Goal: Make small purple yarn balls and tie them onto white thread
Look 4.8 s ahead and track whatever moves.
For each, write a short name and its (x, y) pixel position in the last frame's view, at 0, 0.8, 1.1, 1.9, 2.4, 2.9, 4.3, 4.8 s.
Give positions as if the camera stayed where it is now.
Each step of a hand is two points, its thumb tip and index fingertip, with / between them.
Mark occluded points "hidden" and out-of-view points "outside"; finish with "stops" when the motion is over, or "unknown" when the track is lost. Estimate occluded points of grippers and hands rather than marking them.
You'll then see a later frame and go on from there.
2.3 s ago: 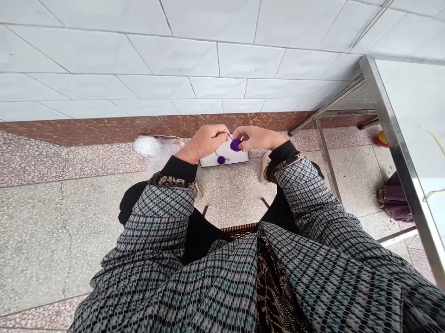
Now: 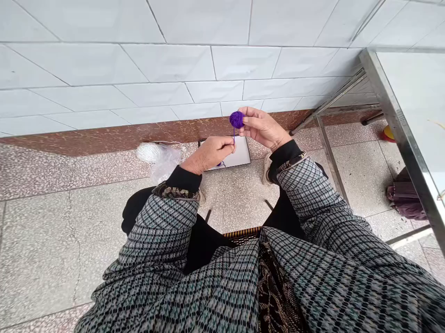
larger purple yarn ball: (236, 119) (236, 118) (235, 153) (238, 126) (233, 146) (235, 151) (231, 146) (228, 130)
left hand: (234, 148)/(228, 154) (233, 146)/(234, 153) (225, 143)/(224, 150) (225, 141)/(222, 147) (222, 140)/(220, 148) (226, 146)/(223, 153) (220, 135)/(218, 143) (233, 148)/(227, 157)
right hand: (231, 122)/(239, 117) (230, 122)/(236, 118) (237, 158)/(231, 152) (234, 128)/(233, 121) (234, 153)/(228, 145) (237, 158)/(231, 151) (234, 151)/(227, 142) (227, 133)/(226, 124)

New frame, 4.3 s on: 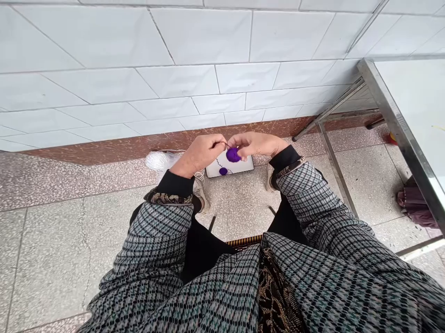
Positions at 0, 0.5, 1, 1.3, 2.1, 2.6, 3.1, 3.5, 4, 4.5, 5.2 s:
larger purple yarn ball: (234, 154) (231, 139) (232, 155) (234, 139) (232, 163) (240, 173) (241, 156) (250, 135) (248, 149) (241, 172) (248, 145)
left hand: (223, 145)/(221, 152) (236, 157)/(231, 165) (220, 148)/(217, 155) (236, 159)/(230, 166) (222, 160)/(218, 167) (229, 162)/(224, 169) (237, 169)/(230, 176) (238, 167)/(233, 174) (233, 164)/(226, 170) (230, 162)/(227, 169) (235, 163)/(230, 169)
right hand: (237, 160)/(230, 151) (230, 143)/(229, 134) (235, 161)/(228, 152) (232, 145)/(235, 136) (234, 169)/(232, 155) (245, 178)/(236, 172) (240, 159)/(242, 152) (244, 138)/(249, 130) (246, 155)/(245, 143) (245, 177)/(239, 167) (246, 150)/(246, 140)

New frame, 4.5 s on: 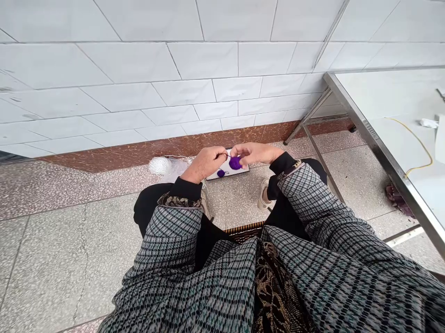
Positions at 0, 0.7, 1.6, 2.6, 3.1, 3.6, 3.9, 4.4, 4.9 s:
larger purple yarn ball: (236, 163) (240, 138) (238, 137) (235, 150) (241, 132) (234, 155) (235, 147) (241, 132) (234, 163)
left hand: (226, 155)/(223, 162) (230, 157)/(226, 163) (236, 164)/(232, 170) (236, 168)/(233, 172) (234, 164)/(227, 170) (226, 156)/(223, 162) (237, 171)/(233, 177) (233, 163)/(231, 169) (226, 156)/(224, 162)
right hand: (239, 167)/(233, 159) (238, 142)/(238, 136) (234, 139)/(238, 134) (234, 154)/(236, 146) (236, 133)/(240, 129) (233, 159)/(232, 149) (234, 149)/(237, 143) (236, 133)/(241, 129) (236, 165)/(232, 157)

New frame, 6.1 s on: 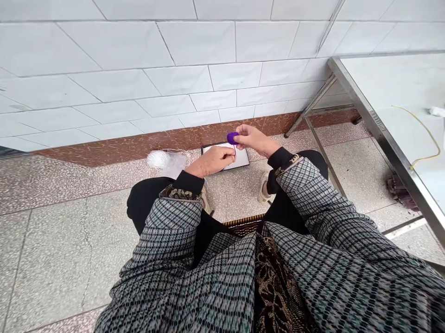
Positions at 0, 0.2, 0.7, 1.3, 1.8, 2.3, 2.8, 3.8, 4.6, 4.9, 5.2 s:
larger purple yarn ball: (233, 138) (234, 152) (236, 128) (243, 119) (236, 162) (234, 136) (242, 120) (235, 136) (236, 147) (239, 129) (236, 132)
left hand: (233, 159)/(231, 164) (228, 152)/(226, 159) (234, 156)/(231, 162) (230, 151)/(227, 158) (229, 153)/(227, 159) (237, 160)/(232, 166) (233, 155)/(230, 161) (236, 159)/(232, 165) (232, 155)/(231, 160) (227, 149)/(225, 154) (233, 156)/(231, 163)
right hand: (229, 140)/(236, 134) (233, 156)/(232, 147) (232, 129)/(238, 125) (234, 123)/(241, 120) (239, 167)/(235, 159) (231, 140)/(237, 133) (235, 120)/(242, 118) (231, 140)/(236, 131) (235, 154)/(235, 144) (233, 134)/(236, 125) (230, 137)/(238, 128)

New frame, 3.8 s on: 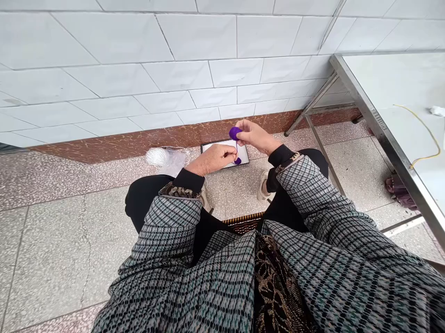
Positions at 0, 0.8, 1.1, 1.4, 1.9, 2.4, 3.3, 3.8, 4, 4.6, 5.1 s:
larger purple yarn ball: (235, 133) (236, 145) (240, 127) (236, 130) (235, 139) (233, 140) (235, 154) (236, 128) (235, 148) (236, 144) (235, 132)
left hand: (235, 157)/(231, 163) (232, 153)/(230, 158) (227, 147)/(225, 152) (233, 154)/(230, 160) (225, 146)/(223, 152) (234, 154)/(229, 159) (227, 148)/(226, 154) (235, 155)/(231, 162) (229, 150)/(228, 156) (231, 152)/(228, 159) (229, 149)/(224, 155)
right hand: (231, 137)/(236, 129) (235, 151)/(235, 141) (233, 131)/(236, 122) (230, 135)/(238, 126) (235, 143)/(233, 132) (233, 145)/(234, 136) (239, 160)/(231, 152) (230, 130)/(239, 124) (237, 155)/(234, 145) (234, 149)/(235, 140) (231, 138)/(235, 127)

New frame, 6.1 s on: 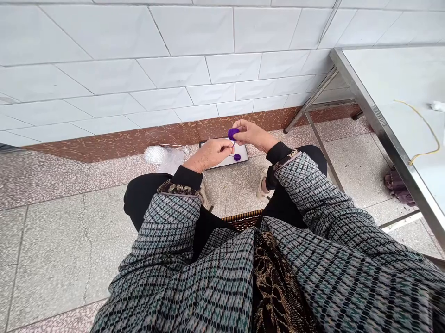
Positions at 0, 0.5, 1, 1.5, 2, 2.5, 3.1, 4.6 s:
larger purple yarn ball: (234, 134) (230, 142) (233, 153) (233, 128) (232, 132) (234, 142) (235, 124) (234, 124)
left hand: (231, 150)/(228, 156) (220, 139)/(219, 144) (224, 144)/(223, 150) (232, 155)/(232, 160) (225, 144)/(222, 150) (232, 154)/(231, 160) stops
right hand: (231, 137)/(233, 129) (230, 147)/(228, 137) (235, 158)/(230, 149) (228, 130)/(236, 123) (228, 134)/(231, 126) (234, 147)/(234, 137) (228, 127)/(238, 121) (228, 124)/(237, 119)

